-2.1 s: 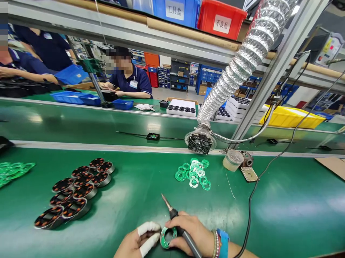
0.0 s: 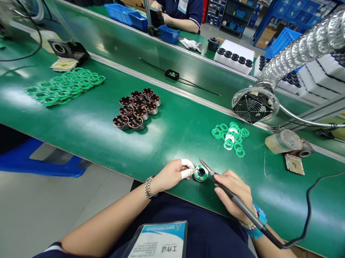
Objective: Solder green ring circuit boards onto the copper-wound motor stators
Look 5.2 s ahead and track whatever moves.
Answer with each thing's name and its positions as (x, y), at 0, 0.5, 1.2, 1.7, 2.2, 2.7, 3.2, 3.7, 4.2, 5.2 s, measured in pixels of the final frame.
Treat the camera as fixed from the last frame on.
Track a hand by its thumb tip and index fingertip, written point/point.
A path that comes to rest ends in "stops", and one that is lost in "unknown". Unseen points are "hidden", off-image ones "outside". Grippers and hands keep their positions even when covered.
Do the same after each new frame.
soldering iron: (233, 196) (236, 199) (217, 180) (215, 185) (217, 185) (238, 199) (234, 194) (218, 185) (216, 186) (236, 200)
left hand: (196, 172)/(193, 175) (196, 171)/(193, 174) (192, 176)/(195, 174) (199, 181)/(194, 180) (196, 178)/(193, 180) (195, 178)/(192, 179) (195, 178)/(193, 179) (189, 181)/(193, 181) (198, 174)/(197, 176) (196, 178)/(193, 180)
right hand: (217, 188)/(212, 180) (218, 189)/(211, 184) (204, 179)/(200, 166) (204, 179)/(199, 172) (206, 177)/(202, 171) (220, 192)/(213, 188) (218, 187)/(213, 180) (205, 181)/(204, 169) (204, 181)/(205, 170) (219, 191)/(215, 182)

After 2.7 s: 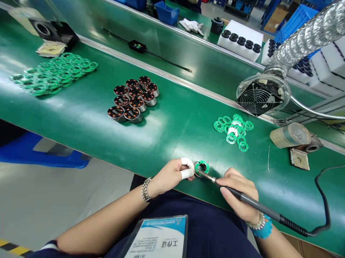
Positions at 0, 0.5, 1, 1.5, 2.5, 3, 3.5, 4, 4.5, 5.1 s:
soldering iron: (243, 197) (238, 191) (221, 180) (219, 181) (240, 198) (243, 205) (261, 197) (295, 172) (222, 177) (220, 177)
left hand: (196, 172)/(193, 174) (197, 173)/(194, 174) (190, 175)/(194, 175) (199, 169)/(199, 170) (197, 173)/(194, 175) (198, 173)/(195, 175) (198, 173)/(195, 176) (198, 172)/(195, 176) (199, 169)/(196, 170) (191, 174)/(196, 172)
right hand: (222, 188)/(216, 185) (221, 183)/(215, 176) (206, 176)/(205, 164) (206, 176)/(207, 165) (222, 188)/(218, 179) (223, 194)/(216, 189) (241, 184)/(237, 177) (285, 154)/(285, 147) (206, 175)/(206, 162) (207, 174)/(205, 164)

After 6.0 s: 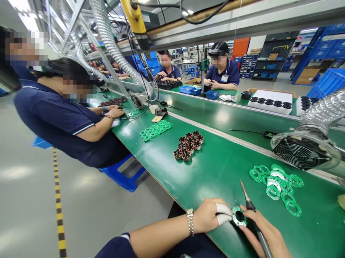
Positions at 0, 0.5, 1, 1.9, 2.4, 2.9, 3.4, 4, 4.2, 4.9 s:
soldering iron: (258, 229) (256, 227) (261, 237) (260, 235) (261, 236) (261, 236) (261, 234) (257, 244) stops
left hand: (233, 219)/(233, 219) (235, 232)/(234, 225) (226, 209)/(227, 207) (229, 208)/(231, 211) (235, 208)/(230, 215) (237, 212)/(233, 211) (237, 210)/(238, 203) (233, 211)/(228, 220) (233, 214)/(231, 217) (229, 216)/(231, 220)
right hand: (244, 227)/(242, 214) (244, 228)/(242, 214) (244, 227)/(242, 215) (243, 226)/(242, 216) (243, 227)/(242, 218) (243, 227)/(241, 217) (243, 226)/(241, 215) (240, 233)/(239, 222) stops

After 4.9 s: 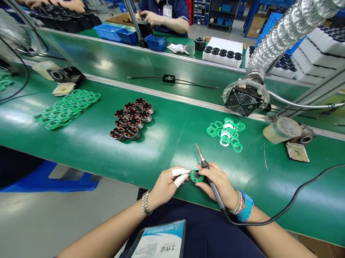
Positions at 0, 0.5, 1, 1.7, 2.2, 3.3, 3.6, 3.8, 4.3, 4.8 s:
soldering iron: (212, 184) (212, 184) (212, 184) (219, 179) (220, 176) (229, 151) (228, 149) (226, 148) (228, 149) (225, 161)
motor stator with green ring board: (197, 175) (197, 176) (199, 175) (202, 175) (202, 174) (219, 119) (218, 82) (211, 79) (158, 89) (158, 89)
copper-wound motor stator: hidden hidden hidden hidden hidden hidden hidden hidden (147, 106) (177, 143)
green ring circuit board: hidden hidden hidden hidden hidden hidden hidden hidden (222, 142) (216, 156)
left hand: (189, 175)/(192, 176) (195, 174)/(192, 173) (184, 185)/(194, 176) (197, 185)/(195, 168) (197, 185)/(196, 168) (201, 135)/(197, 126) (207, 99)/(201, 91) (205, 98)/(199, 87) (158, 109)/(151, 102) (185, 147)/(177, 141)
right hand: (198, 183)/(197, 176) (198, 183)/(197, 175) (198, 184)/(197, 175) (206, 175)/(204, 167) (203, 172)/(203, 162) (225, 147)/(222, 140) (225, 147)/(220, 140) (225, 147)/(220, 139) (223, 147)/(220, 140) (218, 161)/(215, 153)

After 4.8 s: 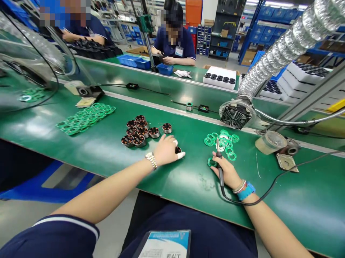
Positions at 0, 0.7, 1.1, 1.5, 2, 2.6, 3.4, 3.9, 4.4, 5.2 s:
soldering iron: (220, 167) (207, 180) (209, 174) (210, 178) (237, 182) (233, 180) (231, 182) (231, 184) (234, 181) (230, 184)
copper-wound motor stator: (177, 150) (186, 173) (189, 175) (193, 179) (190, 174) (192, 169) (192, 169) (192, 170) (192, 170) (198, 180)
green ring circuit board: (212, 163) (206, 168) (201, 172) (200, 170) (204, 169) (204, 169) (204, 169) (204, 169) (204, 169) (215, 176)
left hand: (184, 154)/(178, 148) (189, 182)/(192, 166) (192, 183)/(192, 169) (188, 186)/(195, 181) (191, 180)/(195, 170) (191, 176)/(197, 165) (191, 175)/(197, 165) (191, 176)/(197, 165) (191, 176)/(197, 166) (199, 189)/(194, 177)
right hand: (213, 168)/(211, 160) (200, 177)/(197, 171) (202, 174)/(200, 166) (203, 177)/(200, 171) (224, 178)/(221, 172) (219, 177)/(216, 175) (218, 180)/(214, 176) (218, 181)/(213, 177) (221, 177)/(218, 172) (217, 177)/(218, 168)

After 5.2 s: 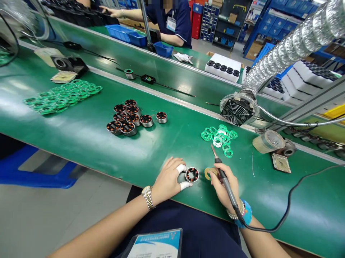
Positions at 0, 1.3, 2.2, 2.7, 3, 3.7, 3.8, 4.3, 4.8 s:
soldering iron: (225, 182) (203, 173) (216, 182) (211, 183) (209, 183) (208, 183) (209, 183) (208, 182) (200, 177)
green ring circuit board: (211, 173) (191, 174) (192, 175) (193, 174) (192, 174) (192, 174) (192, 174) (192, 174) (189, 175)
left hand: (192, 185)/(188, 172) (191, 182)/(190, 167) (189, 182)/(193, 176) (187, 182)/(188, 172) (184, 180)/(186, 174) (174, 179)/(177, 179) (178, 175)/(182, 175) (190, 174)/(187, 176) (188, 173)/(186, 173)
right hand: (212, 174)/(214, 165) (188, 186)/(189, 168) (205, 178)/(203, 169) (197, 182)/(197, 170) (196, 181)/(195, 170) (196, 181)/(194, 171) (195, 181)/(194, 171) (197, 181)/(194, 169) (192, 172)/(186, 167)

